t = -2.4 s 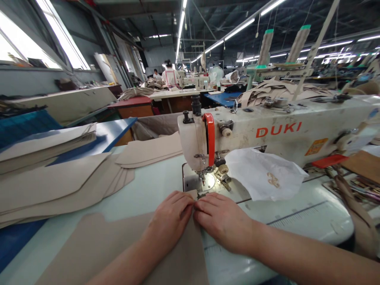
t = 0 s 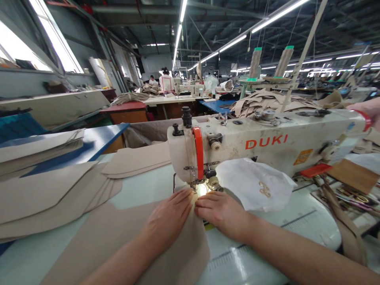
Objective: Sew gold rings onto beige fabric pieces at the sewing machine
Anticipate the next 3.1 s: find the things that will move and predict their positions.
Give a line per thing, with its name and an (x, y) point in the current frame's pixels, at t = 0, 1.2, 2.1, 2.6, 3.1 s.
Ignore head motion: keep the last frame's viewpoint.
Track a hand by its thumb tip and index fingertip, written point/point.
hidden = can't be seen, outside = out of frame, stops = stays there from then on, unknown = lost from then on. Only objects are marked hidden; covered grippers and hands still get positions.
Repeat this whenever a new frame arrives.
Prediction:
beige fabric panel: (131, 245) (152, 220) outside (123, 196) (134, 155)
gold ring with beige loop: (194, 195) (194, 191) (185, 220) hidden hidden
left hand: (190, 205)/(197, 198) (189, 203)/(193, 193) (176, 232)/(183, 210) unknown
right hand: (198, 219)/(197, 216) (198, 211)/(200, 211) (189, 243)/(190, 242) (188, 245)/(180, 241) (193, 235)/(184, 237)

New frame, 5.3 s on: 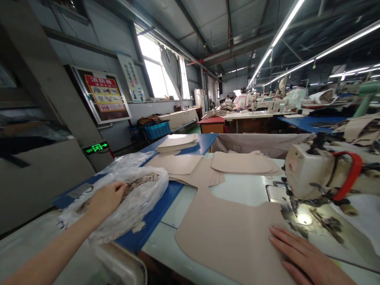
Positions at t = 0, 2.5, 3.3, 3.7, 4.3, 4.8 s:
beige fabric panel: (235, 234) (259, 210) (228, 212) stops
gold ring: hidden outside (282, 212) (287, 211) (284, 209) (281, 212)
left hand: (126, 186)/(127, 191) (272, 210)/(270, 210) (277, 213)/(274, 214) (280, 216)/(278, 219) (281, 219)/(280, 224) (283, 213)/(279, 216)
right hand: (285, 262)/(267, 238) outside (287, 217)/(283, 214) (287, 215)/(286, 209) (294, 216)/(284, 212) (289, 216)/(282, 214)

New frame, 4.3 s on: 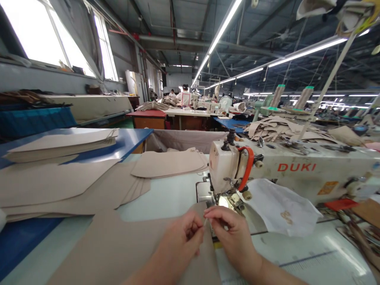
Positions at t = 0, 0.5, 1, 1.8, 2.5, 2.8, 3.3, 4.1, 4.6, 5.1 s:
beige fabric panel: (134, 252) (134, 252) (134, 252) (134, 252) (134, 252) (134, 252) (134, 252) (134, 252) (140, 264) (143, 264)
gold ring: (205, 216) (203, 220) (204, 222) (199, 232) (201, 227) (201, 227) (202, 223) (201, 224) (203, 224) hidden
small beige fabric strip: (204, 222) (201, 222) (200, 222) (199, 234) (205, 225) (204, 226) (205, 224) (205, 224) (208, 224) (212, 224)
left hand: (203, 228)/(201, 235) (203, 223)/(201, 226) (207, 226)/(203, 221) (194, 238)/(195, 236) (205, 230)/(200, 225) (201, 229)/(200, 230) (204, 227)/(205, 229) (200, 226)/(202, 231) (199, 241)/(203, 216) (209, 226)/(210, 232)
right hand: (214, 220)/(205, 220) (209, 222)/(204, 223) (203, 223)/(206, 223) (199, 242)/(206, 237) (208, 229)/(211, 233) (206, 228)/(208, 225) (208, 226)/(208, 232) (211, 227)/(207, 232) (215, 230)/(211, 232) (213, 226)/(216, 230)

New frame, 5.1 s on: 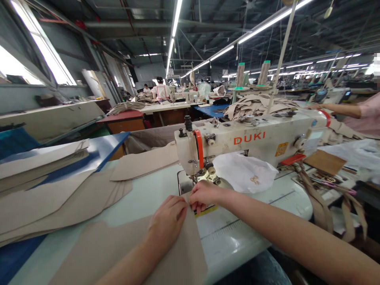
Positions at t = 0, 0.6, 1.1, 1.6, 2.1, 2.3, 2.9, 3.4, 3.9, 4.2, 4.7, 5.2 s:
beige fabric panel: (128, 249) (129, 255) (128, 255) (131, 243) (133, 239) (133, 238) (136, 237) (133, 241) (128, 250) (141, 232) (151, 217) (152, 216)
small beige fabric strip: (189, 203) (190, 203) (192, 208) (189, 209) (190, 205) (190, 205) (191, 205) (190, 203) (190, 202) (196, 194) hidden hidden
left hand: (185, 205)/(189, 210) (185, 205)/(189, 212) (186, 206)/(190, 211) (187, 205)/(191, 211) (187, 203)/(191, 206) (188, 202)/(191, 205) (188, 202)/(192, 205) (190, 202)/(192, 206) (186, 204)/(193, 206) (194, 195)/(199, 197) (196, 186)/(199, 188) (196, 185)/(199, 187)
right hand: (191, 205)/(192, 206) (193, 202)/(193, 207) (201, 224)/(198, 221) (194, 230)/(192, 229) (194, 229)/(192, 227) (194, 229)/(193, 228) (194, 230)/(195, 228) (193, 221)/(192, 219) (194, 219)/(194, 216) (200, 209)/(200, 208) (201, 199)/(200, 197) (202, 197)/(200, 197)

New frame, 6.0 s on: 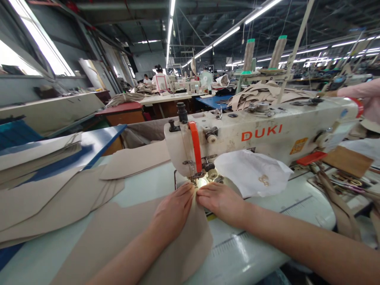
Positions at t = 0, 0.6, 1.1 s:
beige fabric panel: (137, 236) (140, 225) (139, 229)

